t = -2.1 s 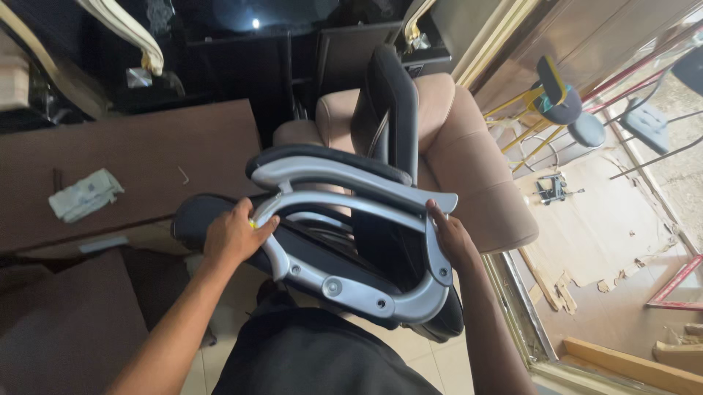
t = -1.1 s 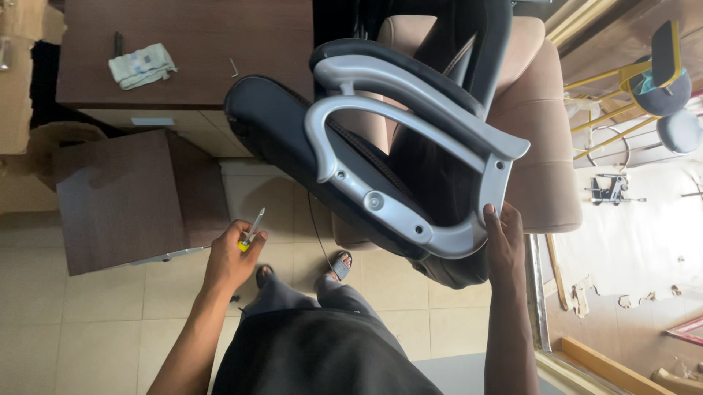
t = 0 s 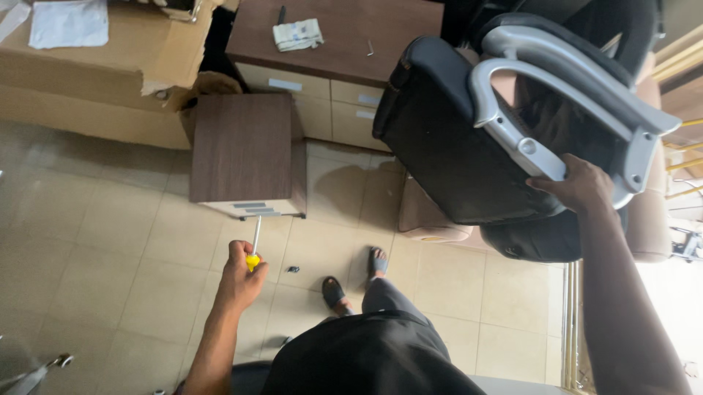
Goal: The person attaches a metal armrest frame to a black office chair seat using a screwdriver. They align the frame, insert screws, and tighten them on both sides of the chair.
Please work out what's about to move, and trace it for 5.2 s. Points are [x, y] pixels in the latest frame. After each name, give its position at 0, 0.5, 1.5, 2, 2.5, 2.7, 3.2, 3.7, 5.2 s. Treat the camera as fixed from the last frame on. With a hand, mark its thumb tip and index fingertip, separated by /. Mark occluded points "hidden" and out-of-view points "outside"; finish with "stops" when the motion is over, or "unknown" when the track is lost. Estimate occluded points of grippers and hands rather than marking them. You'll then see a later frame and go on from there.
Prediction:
yellow and green screwdriver: [253, 260] [323, 244] [429, 175] [433, 128] [452, 148] [449, 160] [440, 210] [458, 185] [425, 197]
left hand: [261, 262]/[250, 250] [329, 256]/[329, 239] [435, 179]/[433, 167] [442, 133]/[437, 123] [462, 152]/[456, 148] [458, 162]/[451, 156] [449, 210]/[440, 205] [468, 186]/[457, 178] [433, 208]/[426, 191]
right hand: [530, 185]/[554, 167] [526, 187]/[550, 168] [518, 190]/[536, 170] [515, 188]/[535, 172] [518, 194]/[535, 176] [553, 166]/[531, 174] [540, 163]/[528, 177] [544, 171]/[543, 187] [526, 163]/[515, 191]

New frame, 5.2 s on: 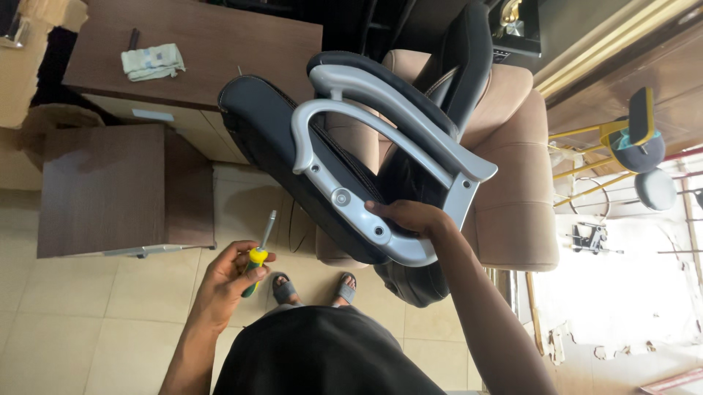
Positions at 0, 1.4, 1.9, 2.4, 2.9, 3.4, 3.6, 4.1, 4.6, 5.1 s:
yellow and green screwdriver: [257, 256] [327, 223] [302, 238] [304, 237] [307, 230] [340, 177] [352, 155] [369, 172] [358, 122] [289, 119]
left hand: [263, 268]/[262, 247] [331, 253]/[330, 227] [314, 247]/[310, 242] [312, 247]/[316, 239] [314, 241]/[320, 234] [338, 189]/[349, 180] [347, 161]/[353, 160] [349, 165]/[353, 149] [354, 95]/[348, 77] [291, 109]/[278, 87]
right hand: [367, 204]/[370, 228] [376, 247]/[374, 225] [371, 241]/[381, 214] [365, 247]/[382, 211] [360, 241]/[378, 210] [360, 238]/[378, 212] [358, 237]/[375, 212] [370, 239]/[391, 222] stops

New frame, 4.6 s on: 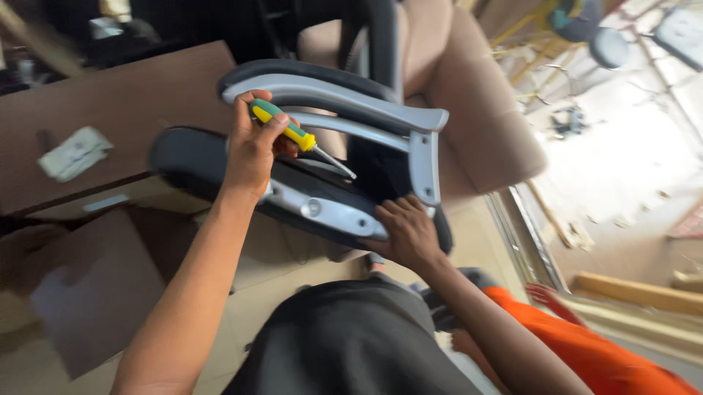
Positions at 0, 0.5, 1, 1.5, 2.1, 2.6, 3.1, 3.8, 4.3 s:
yellow and green screwdriver: [301, 138] [227, 168] [245, 173] [259, 178] hidden hidden hidden hidden hidden
left hand: [284, 114]/[270, 96] [225, 158]/[200, 141] [260, 175]/[243, 154] [258, 188]/[264, 153] [280, 191]/[262, 183] [276, 172]/[268, 168] [275, 175]/[249, 180] [277, 216]/[293, 203] [273, 187]/[274, 187]
right hand: [361, 241]/[380, 219] [362, 240]/[377, 214] [363, 243]/[378, 219] [363, 243]/[377, 220] [363, 247]/[376, 222] [307, 234]/[309, 172] [306, 229]/[308, 172] [299, 228]/[306, 181] [307, 233]/[311, 175]

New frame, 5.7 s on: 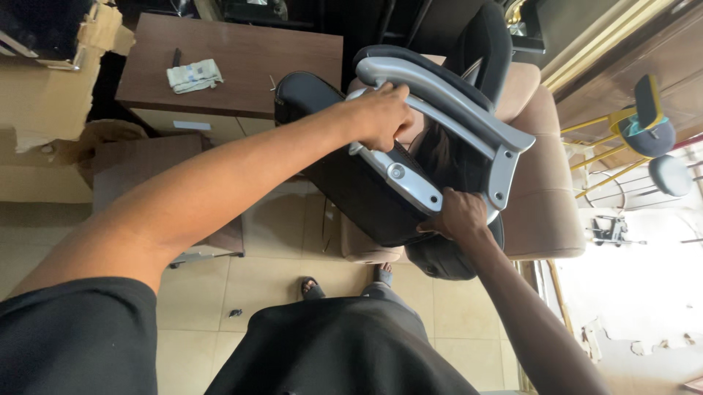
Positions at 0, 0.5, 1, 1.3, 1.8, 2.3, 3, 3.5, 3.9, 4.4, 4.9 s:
yellow and green screwdriver: hidden hidden hidden [396, 130] hidden hidden [388, 140] [384, 143] [381, 145] [378, 148] [391, 140]
left hand: [380, 141]/[388, 137] [370, 131]/[387, 126] [390, 126]/[381, 122] [393, 139]/[403, 130] [394, 130]/[405, 130] [380, 128]/[381, 124] [380, 143]/[394, 144] [381, 161]/[388, 159] [378, 143]/[396, 147] [396, 132]/[379, 128] [386, 139]/[402, 123]

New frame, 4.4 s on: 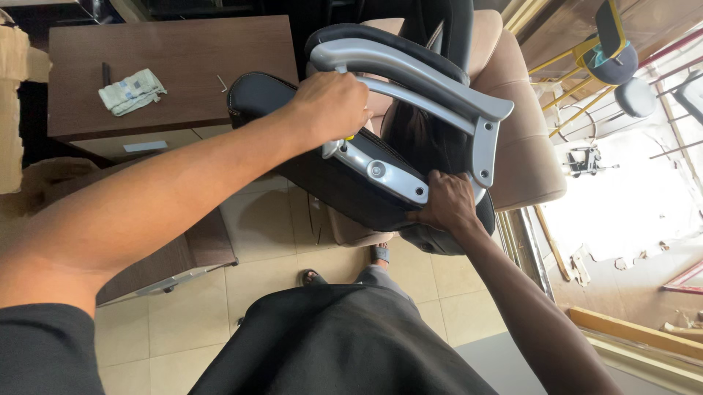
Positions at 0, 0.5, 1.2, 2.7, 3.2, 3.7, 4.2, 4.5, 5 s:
black office chair with silver armrests: [395, 134] [393, 133] [383, 134] stops
yellow and green screwdriver: [348, 136] [361, 125] [338, 115] [348, 109] [348, 125] [340, 124] [344, 135] [354, 139] [356, 131]
left hand: [364, 116]/[346, 115] [355, 125]/[369, 105] [346, 108]/[336, 91] [357, 119]/[333, 107] [345, 128]/[352, 114] [343, 123]/[347, 115] [359, 118]/[335, 120] [342, 140]/[351, 147] [362, 130]/[356, 132]
right hand: [408, 220]/[434, 187] [411, 219]/[434, 189] [396, 216]/[419, 184] [391, 215]/[418, 185] [393, 214]/[417, 187] [395, 216]/[418, 188] stops

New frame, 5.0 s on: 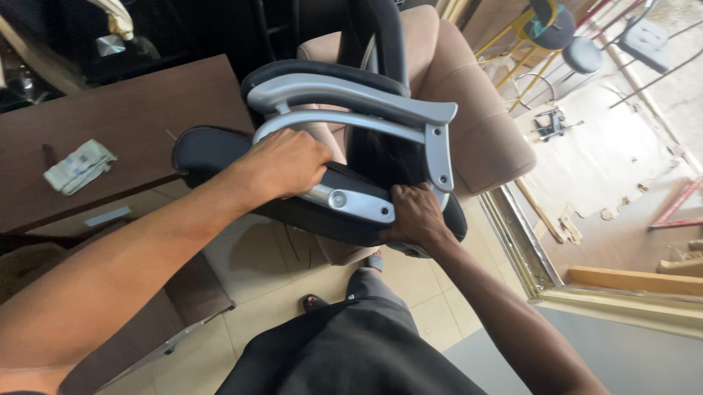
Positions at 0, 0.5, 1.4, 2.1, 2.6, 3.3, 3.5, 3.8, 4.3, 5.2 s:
yellow and green screwdriver: [315, 168] [315, 161] [314, 150] [308, 166] [312, 161] [301, 168] [294, 166] [295, 162] [295, 165] [292, 169]
left hand: [320, 168]/[315, 169] [326, 165]/[310, 159] [329, 156]/[319, 139] [305, 165]/[327, 157] [323, 155]/[304, 162] [314, 152]/[287, 156] [292, 162]/[313, 149] [302, 156]/[294, 141] [294, 161]/[293, 162] [290, 166]/[291, 165]
right hand: [380, 239]/[399, 203] [382, 238]/[399, 203] [382, 236]/[398, 202] [380, 237]/[397, 203] [379, 238]/[395, 203] [376, 237]/[392, 202] [375, 237]/[390, 202] [374, 238]/[390, 203] [372, 236]/[389, 202] [368, 239]/[384, 202]

